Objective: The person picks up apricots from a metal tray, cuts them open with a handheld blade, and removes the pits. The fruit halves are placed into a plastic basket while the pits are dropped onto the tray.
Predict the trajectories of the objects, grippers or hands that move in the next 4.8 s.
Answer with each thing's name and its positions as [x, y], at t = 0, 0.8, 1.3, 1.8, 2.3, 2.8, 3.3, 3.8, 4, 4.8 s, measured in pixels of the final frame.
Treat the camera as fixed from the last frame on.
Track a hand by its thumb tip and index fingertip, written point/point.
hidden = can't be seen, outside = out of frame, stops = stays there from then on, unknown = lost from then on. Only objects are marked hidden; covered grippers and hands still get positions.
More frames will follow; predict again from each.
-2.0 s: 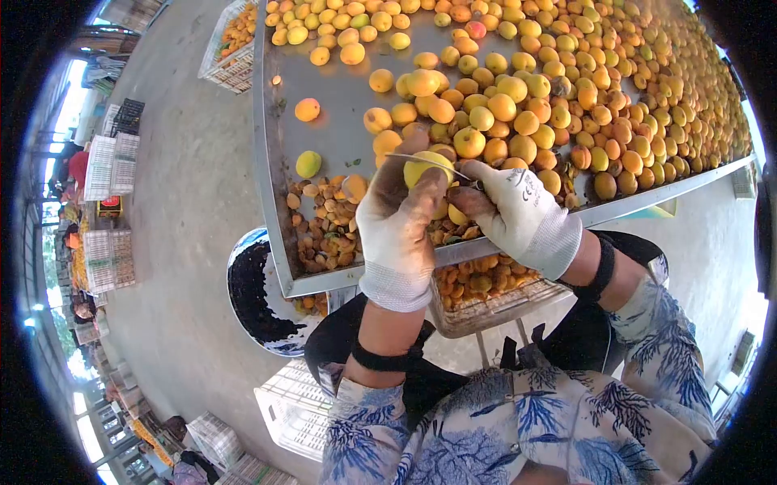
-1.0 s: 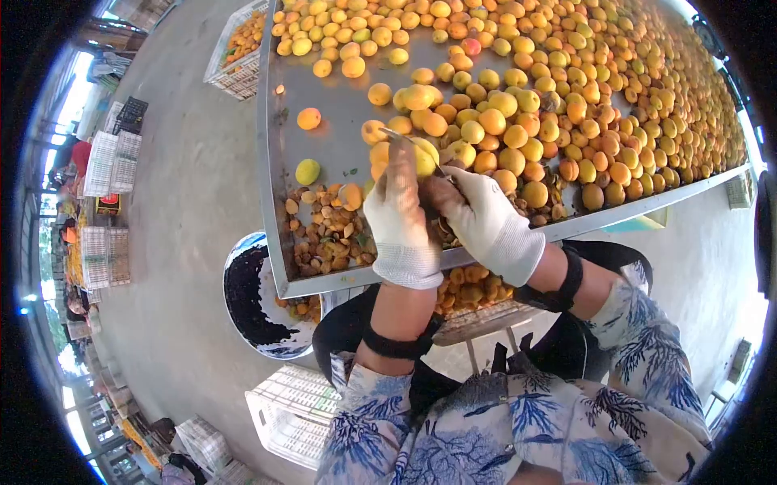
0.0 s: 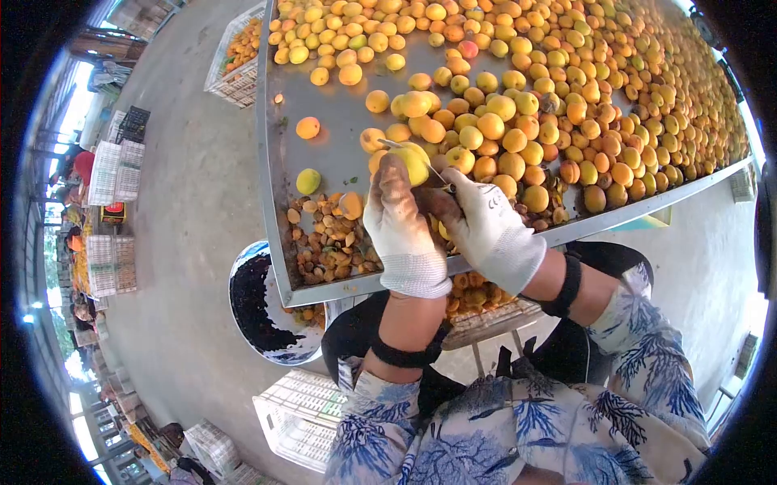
curved knife with red handle: [435, 173] [423, 186] [430, 185] [421, 195] [424, 199] [473, 169] [474, 192] [521, 174] [512, 205] [591, 220]
yellow-green apricot: [409, 165] [407, 179] [419, 179] [408, 186] [407, 187] [457, 209] [466, 224] [505, 214] [505, 237] [470, 210]
left hand: [384, 163]/[407, 152] [395, 158]/[409, 148] [399, 157]/[426, 148] [388, 166]/[410, 155] [371, 166]/[419, 153] [448, 188]/[464, 163] [468, 234]/[470, 189] [508, 255]/[501, 194] [513, 249]/[508, 208] [489, 222]/[477, 189]
right hand: [434, 203]/[440, 176] [430, 210]/[431, 190] [425, 210]/[418, 224] [411, 215]/[408, 227] [421, 219]/[427, 248] [469, 207]/[462, 178] [476, 217]/[479, 199] [523, 196]/[509, 193] [516, 224]/[506, 213] [541, 227]/[538, 186]

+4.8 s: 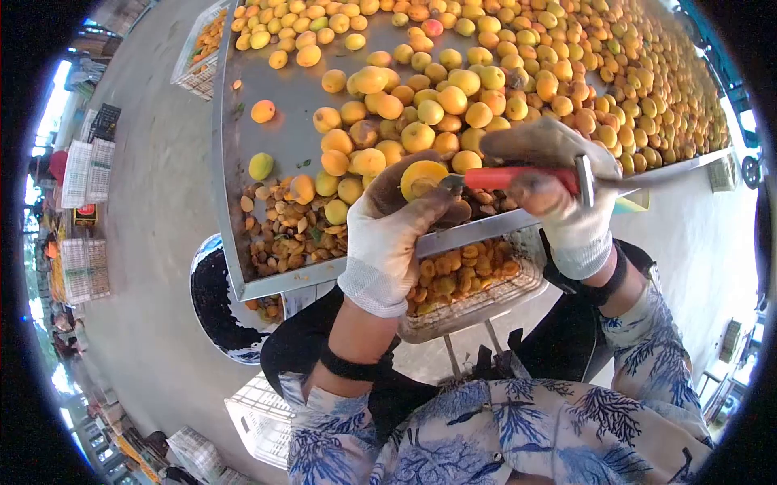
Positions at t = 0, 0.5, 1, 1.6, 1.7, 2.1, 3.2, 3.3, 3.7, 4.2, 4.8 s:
curved knife with red handle: [568, 181] [551, 192] [544, 152] [512, 94] [508, 92] [503, 75] [509, 70] [512, 68] [502, 90] [499, 121] [467, 155]
yellow-green apricot: [425, 182] [425, 191] [428, 190] [428, 176] [430, 176] [437, 177] [438, 181] [433, 182] [407, 174] [394, 135] [383, 151]
left hand: [447, 195]/[433, 159] [445, 207]/[434, 171] [428, 175]/[423, 163] [403, 158]/[408, 149] [403, 160]/[405, 150] [414, 151]/[428, 155] [414, 151]/[425, 146] [408, 153]/[432, 150] [393, 152]/[396, 137] [378, 149]/[371, 130] [364, 148]/[350, 124]
right hand: [506, 189]/[501, 146] [483, 180]/[487, 166] [486, 140]/[476, 148] [485, 69]/[490, 97] [483, 68]/[488, 89] [462, 67]/[471, 100] [471, 56]/[491, 111] [473, 55]/[492, 109] [452, 63]/[444, 106] [446, 111]/[429, 115] [457, 129]/[419, 129]

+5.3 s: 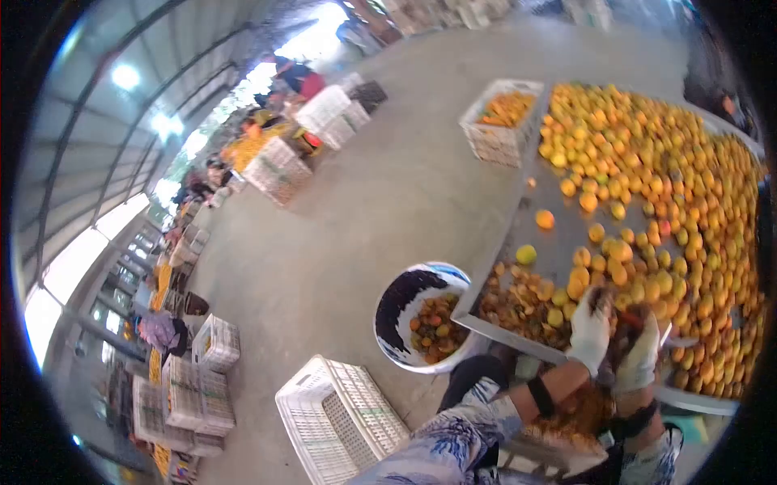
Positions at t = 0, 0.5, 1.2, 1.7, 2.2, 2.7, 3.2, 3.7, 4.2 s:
curved knife with red handle: [651, 336] [652, 330] [657, 313] [665, 321] [672, 314] [661, 311] [680, 307] [669, 328] [669, 319]
left hand: [604, 293]/[606, 287] [582, 286]/[596, 290] [604, 287]/[614, 299] [593, 280]/[610, 274] [595, 287]/[608, 275] [592, 292]/[603, 277] [611, 302]/[614, 276] [614, 311]/[612, 288] [617, 312]/[615, 287]
right hand: [648, 304]/[637, 300] [640, 305]/[628, 303] [647, 300]/[632, 302] [650, 291]/[637, 292] [654, 289]/[642, 291] [640, 294]/[633, 299] [661, 284]/[648, 287] [655, 299]/[647, 298] [660, 303]/[651, 288]

